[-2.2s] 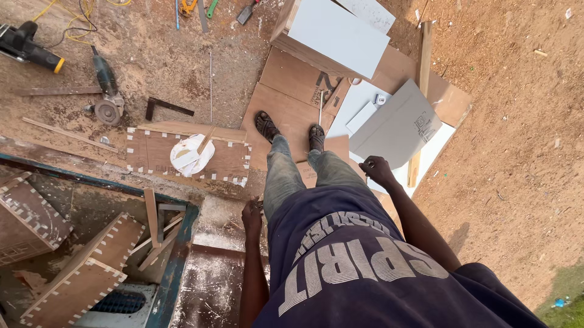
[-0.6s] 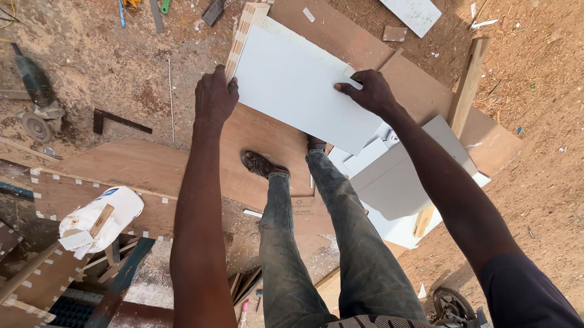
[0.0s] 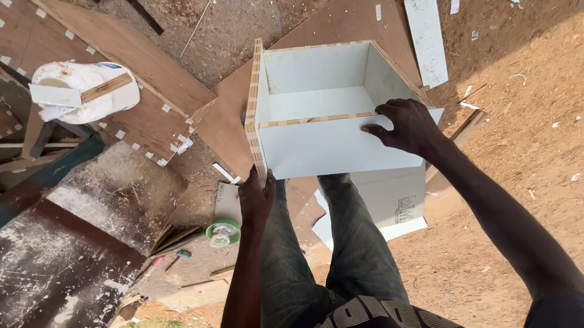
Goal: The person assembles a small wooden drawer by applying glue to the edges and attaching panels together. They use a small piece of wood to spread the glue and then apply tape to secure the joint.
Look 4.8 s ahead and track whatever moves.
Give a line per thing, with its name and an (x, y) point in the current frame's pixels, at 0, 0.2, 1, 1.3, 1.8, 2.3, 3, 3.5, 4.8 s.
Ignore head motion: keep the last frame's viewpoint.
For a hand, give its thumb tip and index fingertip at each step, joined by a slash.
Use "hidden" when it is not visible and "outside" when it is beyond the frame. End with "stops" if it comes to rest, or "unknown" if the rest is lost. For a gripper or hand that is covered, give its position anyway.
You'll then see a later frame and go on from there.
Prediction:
plywood drawer box: (333, 108) (303, 144) (309, 146) (313, 141) (309, 131) (308, 127) (295, 127) stops
white laminate sheet with grey back: (342, 146) (316, 179) (328, 175) (332, 169) (324, 158) (329, 154) (322, 147) (322, 160) (329, 117)
left hand: (270, 171)/(263, 164) (254, 203)/(249, 199) (270, 212)/(265, 209) (281, 214)/(274, 212) (278, 204)/(270, 197) (282, 195)/(273, 192) (303, 188)/(287, 196) (325, 177)/(328, 163) (385, 215)/(388, 199)
right hand: (366, 131)/(378, 115) (332, 161)/(349, 145) (329, 157)/(349, 145) (330, 149)/(347, 134) (329, 137)/(339, 120) (347, 131)/(366, 119) (345, 132)/(343, 120) (338, 178)/(337, 176) (312, 135)/(312, 125)

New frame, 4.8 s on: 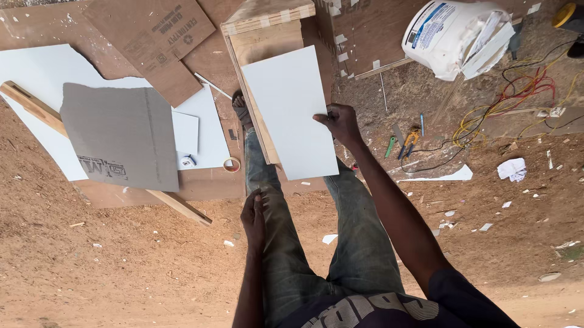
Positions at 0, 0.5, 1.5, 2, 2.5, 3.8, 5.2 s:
white laminate sheet with grey back: (292, 114) (277, 120) (269, 121) (262, 103) (269, 103) (264, 109) (267, 109)
left hand: (257, 197)/(260, 189) (271, 211)/(272, 201) (235, 224)/(239, 217) (232, 220)/(237, 213) (229, 153)/(223, 141) (235, 108)/(226, 98) (251, 144)/(245, 138)
right hand: (314, 122)/(316, 118) (313, 132)/(314, 126) (297, 130)/(299, 123) (288, 118)/(292, 111) (290, 99)/(300, 92) (286, 85)/(294, 84) (292, 72)/(302, 69)

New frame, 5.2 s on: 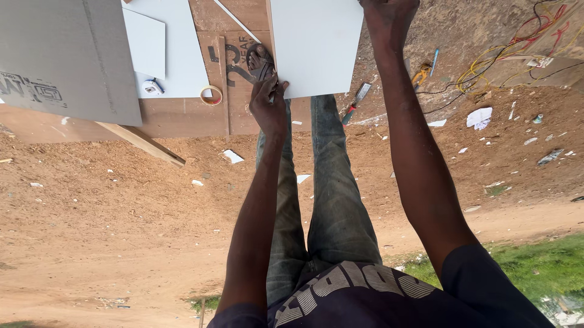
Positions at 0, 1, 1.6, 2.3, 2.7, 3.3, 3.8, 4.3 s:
white laminate sheet with grey back: (316, 38) (319, 46) (318, 30) (319, 27) (316, 19) (318, 28) (313, 22) (307, 7)
left hand: (285, 84)/(278, 76) (286, 86)/(280, 80) (283, 92)/(280, 86) (298, 66)/(263, 32) outside (302, 4)/outside (298, 5)/outside (292, 10)/outside
right hand: outside (342, 77)/(351, 68) (341, 83)/(349, 72) (366, 15)/(382, 1) outside unknown

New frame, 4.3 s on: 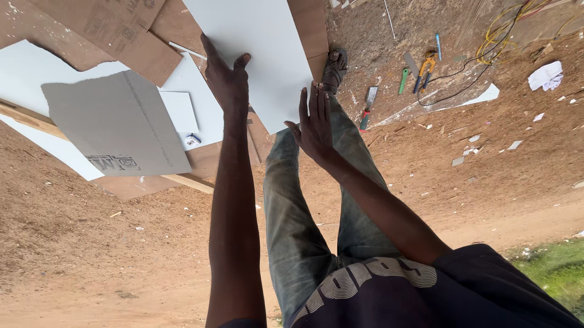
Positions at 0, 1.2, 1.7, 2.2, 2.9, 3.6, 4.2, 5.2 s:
white laminate sheet with grey back: (255, 50) (306, 62) (302, 61) (311, 52) (316, 63) (319, 72) (343, 123) outside
left hand: (246, 57)/(201, 35) (252, 82)/(259, 1) (248, 77)/outside (250, 65)/outside (222, 63)/(285, 15) (231, 28)/(292, 23) (261, 110)/(278, 99) unknown
right hand: (284, 123)/(306, 91) (280, 126)/(315, 88) (287, 115)/(320, 75) (286, 118)/(321, 72) (286, 120)/(326, 79) (288, 128)/(326, 89) (295, 177)/(331, 137) (341, 23)/(336, 26)

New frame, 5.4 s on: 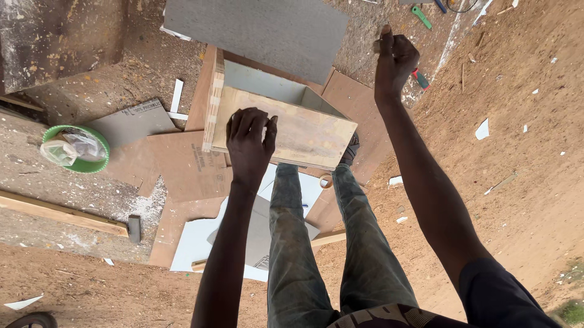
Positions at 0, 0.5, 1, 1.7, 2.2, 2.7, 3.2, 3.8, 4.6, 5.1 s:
wooden glue stick: hidden hidden (344, 8) (336, 17) outside (314, 10) (325, 18) (358, 7) outside hidden
left hand: (275, 117)/(268, 121) (305, 160)/(306, 158) (328, 34)/(314, 23) (346, 26)/(343, 15) (351, 28)/(350, 16) (333, 35)/(332, 26) (345, 54)/(349, 47) (379, 44)/(383, 33) (328, 174)/(326, 169) (324, 205)/(297, 196)
right hand: (389, 26)/(382, 46) (383, 2)/outside (355, 36)/(355, 35) outside outside outside outside (387, 50)/(394, 30) outside unknown

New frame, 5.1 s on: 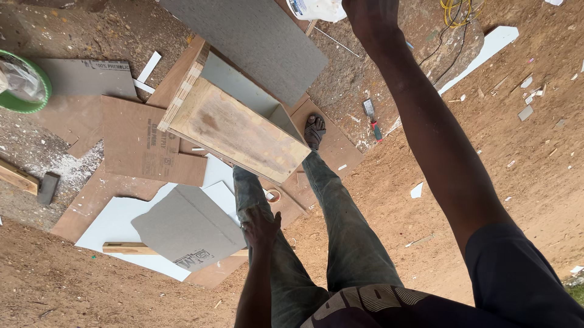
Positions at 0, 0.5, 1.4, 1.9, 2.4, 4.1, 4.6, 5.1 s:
wooden glue stick: hidden hidden (326, 100) (270, 105) (294, 96) hidden (374, 48) (285, 123)
left hand: (280, 214)/(253, 203) (278, 208)/(254, 200) (286, 205)/(262, 197) (288, 206)/(262, 198) (286, 209)/(262, 200) (283, 199)/(261, 194) stops

